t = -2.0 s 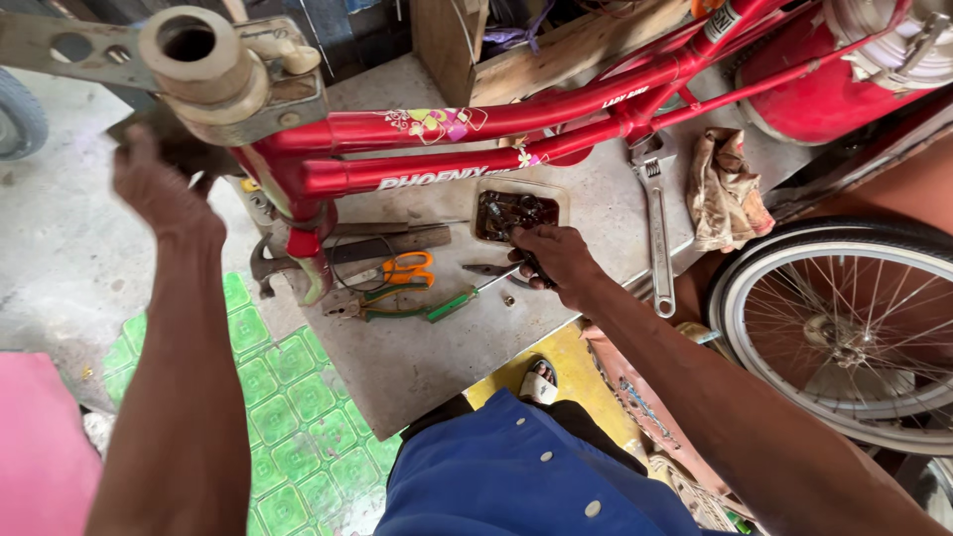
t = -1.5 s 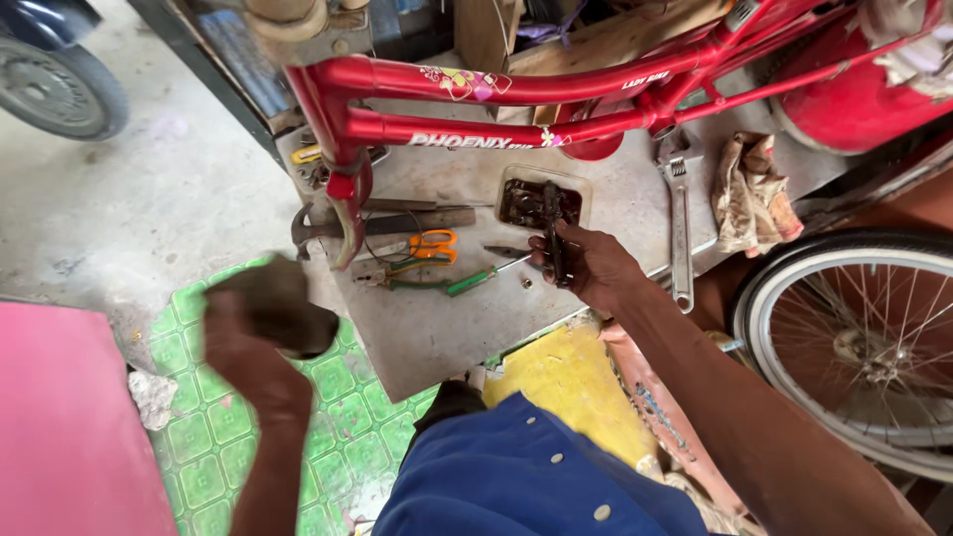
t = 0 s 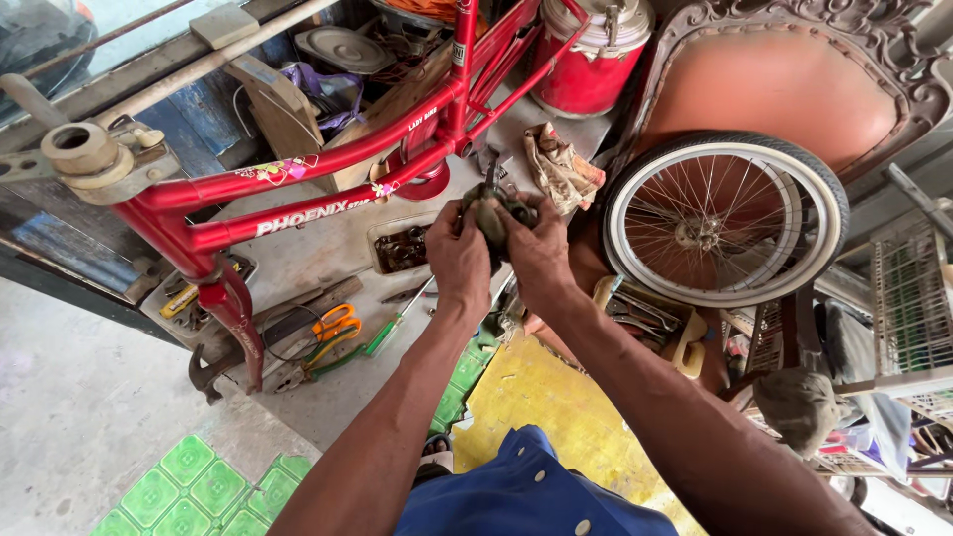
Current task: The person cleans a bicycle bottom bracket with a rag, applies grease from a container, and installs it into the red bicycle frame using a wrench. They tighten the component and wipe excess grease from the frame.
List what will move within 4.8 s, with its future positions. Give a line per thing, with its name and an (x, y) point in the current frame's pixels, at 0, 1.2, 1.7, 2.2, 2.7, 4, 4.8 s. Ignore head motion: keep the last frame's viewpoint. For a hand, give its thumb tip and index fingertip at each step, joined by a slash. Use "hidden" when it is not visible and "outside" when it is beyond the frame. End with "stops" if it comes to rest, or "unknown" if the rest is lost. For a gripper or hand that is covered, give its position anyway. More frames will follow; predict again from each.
dark olive rag: (494, 213) (486, 203) (504, 207) (495, 209) (519, 205) (495, 243) (501, 254)
black bottom bracket spindle: (490, 182) hidden (508, 255) (503, 249) (510, 242) (488, 199) (464, 212)
left hand: (472, 202)/(486, 209) (457, 183)/(471, 212) (503, 235)/(491, 246) (501, 239)/(498, 235) (509, 258)/(505, 260) (462, 195)/(456, 233) (452, 203)/(460, 205)
right hand: (498, 200)/(508, 197) (484, 199)/(485, 219) (538, 174)/(514, 198) (529, 187)/(501, 204) (545, 156)/(535, 181) (494, 201)/(473, 223) (494, 220)/(484, 247)

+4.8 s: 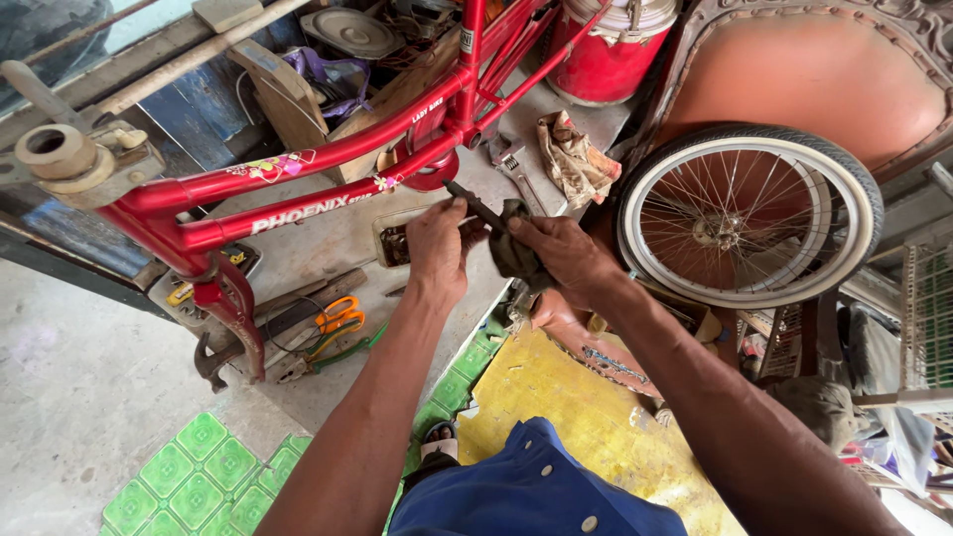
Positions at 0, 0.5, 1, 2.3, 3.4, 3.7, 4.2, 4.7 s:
dark olive rag: (517, 252) (522, 230) (510, 241) (471, 303) (406, 348) (376, 321) stops
black bottom bracket spindle: (476, 205) (452, 200) (461, 200) (377, 284) (398, 303) (419, 284) (441, 262) (436, 257)
left hand: (463, 195)/(472, 197) (470, 197)/(471, 204) (464, 194)/(466, 193) (386, 269)/(378, 273) (408, 287)/(404, 291) (430, 271)/(425, 272) (448, 250)/(444, 250) (443, 245)/(438, 249)
right hand: (509, 214)/(498, 244) (564, 192)/(521, 214) (530, 209)/(522, 214) (478, 277)/(471, 286) (430, 331)/(428, 338) (489, 211)/(490, 219) (474, 132)/(493, 113) (455, 126)/(475, 92)

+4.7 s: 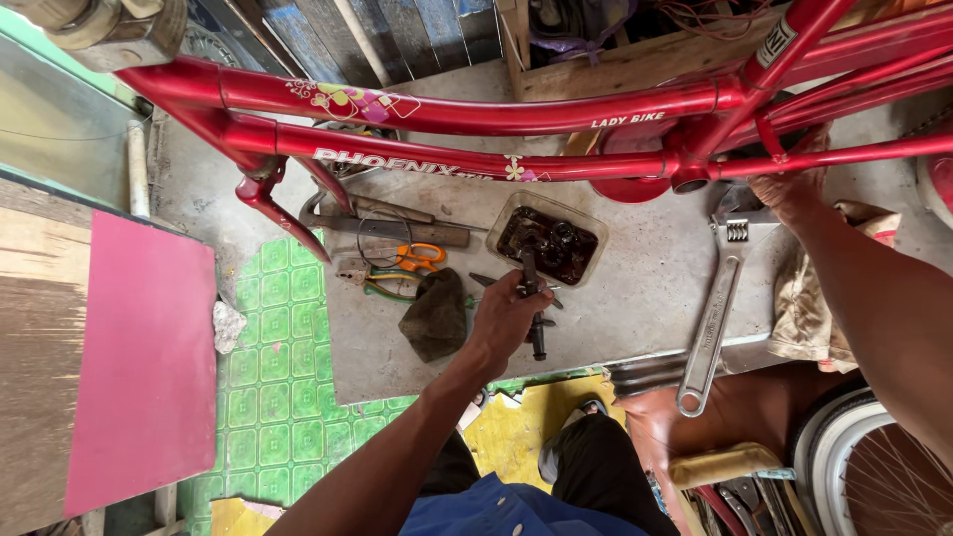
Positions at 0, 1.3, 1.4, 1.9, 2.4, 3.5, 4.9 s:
black bottom bracket spindle: (533, 299) (530, 239) (523, 250) (535, 293) (507, 309) (492, 314) (489, 339)
round grease can: hidden (713, 252) (674, 262) (651, 290) stops
round green lid: hidden (746, 234) (700, 248) (667, 283) (641, 316) (578, 352) (578, 352)
left hand: (551, 294)/(546, 291) (554, 252)/(538, 242) (547, 260)/(533, 253) (556, 302)/(544, 276) (528, 321)/(515, 308) (507, 330)/(498, 312) (444, 292)/(433, 286)
right hand: (705, 159)/(780, 128) (693, 246)/(803, 226) (650, 271)/(750, 249) (620, 308)/(714, 279) (579, 338)/(691, 315) (526, 357)/(561, 347) (494, 345)/(515, 353)

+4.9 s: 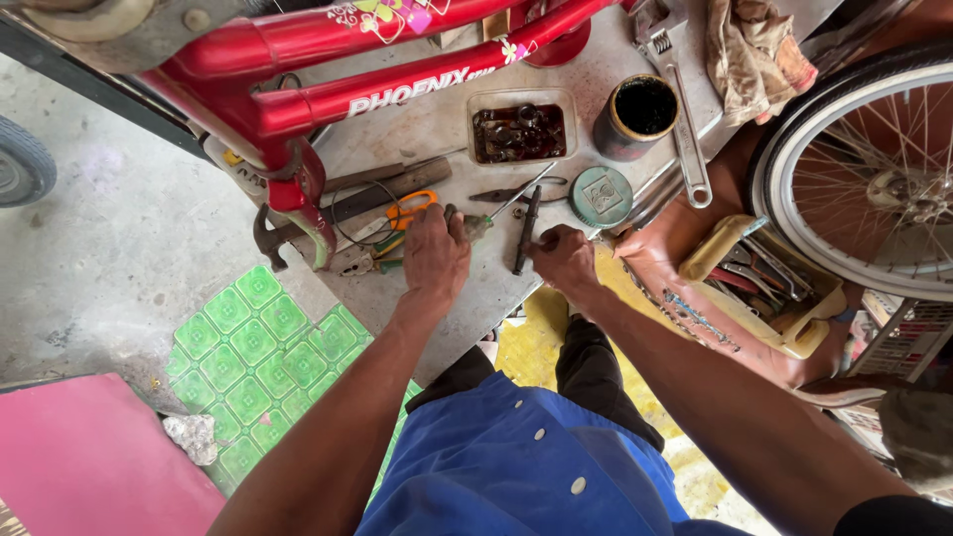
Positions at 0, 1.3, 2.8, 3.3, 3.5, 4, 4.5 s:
dark olive rag: (463, 228) (619, 161) outside outside outside outside outside
left hand: (460, 216)/(444, 219) (580, 134)/(609, 135) outside outside outside outside outside
right hand: (525, 238)/(542, 236) (650, 126)/(606, 140) outside outside outside outside outside

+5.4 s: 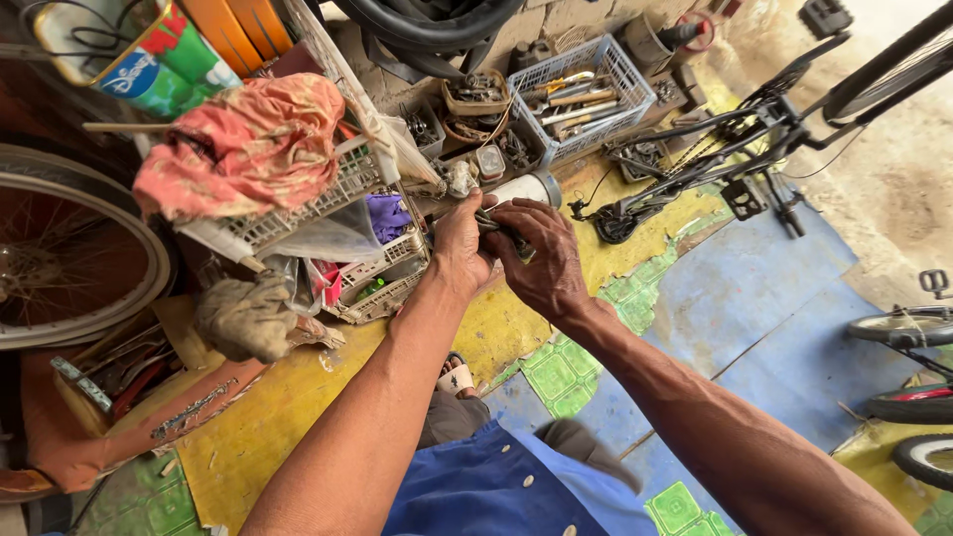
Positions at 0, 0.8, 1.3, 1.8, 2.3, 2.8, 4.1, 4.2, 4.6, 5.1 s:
dark olive rag: (503, 238) (498, 203) (486, 215) (478, 220) (473, 227) (471, 225) (545, 188) (549, 179) (542, 146) (533, 124)
clear plastic bag of bearings: (460, 176) (460, 176) (460, 176) (460, 176) (461, 176) (464, 180) (547, 128) (543, 115) (558, 64) (537, 38)
left hand: (473, 189)/(490, 200) (480, 172)/(492, 179) (478, 185)/(478, 187) (470, 191)/(471, 193) (464, 202)/(466, 204) (459, 197)/(458, 202) (526, 126)/(529, 122) (524, 110)/(518, 115) (502, 79)/(502, 81) (507, 47)/(491, 51)
right hand: (492, 240)/(493, 216) (508, 174)/(512, 176) (490, 180)/(491, 188) (470, 175)/(470, 178) (465, 173)/(470, 179) (477, 178)/(478, 185) (548, 156)/(548, 112) (557, 127)/(553, 102) (583, 32)/(571, 50) (530, 72)/(534, 25)

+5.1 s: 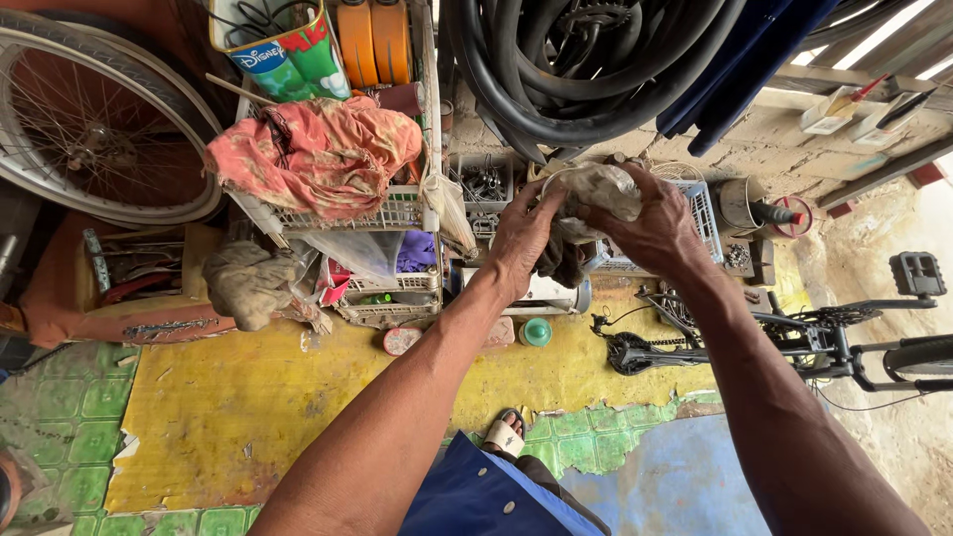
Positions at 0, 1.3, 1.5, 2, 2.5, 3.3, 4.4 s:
dark olive rag: (563, 261) (538, 245) (529, 253) (505, 261) (407, 288) (149, 396) outside
clear plastic bag of bearings: (596, 197) (585, 182) (586, 186) (540, 204) (400, 229) (27, 342) outside
left hand: (566, 190)/(559, 178) (549, 198)/(536, 167) (545, 218)/(523, 172) (499, 229)/(468, 175) (395, 248)/(360, 203) (69, 336)/(74, 312) outside
right hand: (578, 220)/(606, 177) (615, 158)/(597, 151) (605, 152)/(587, 148) (558, 166)/(546, 163) (435, 185)/(431, 175) (92, 326)/(61, 306) outside

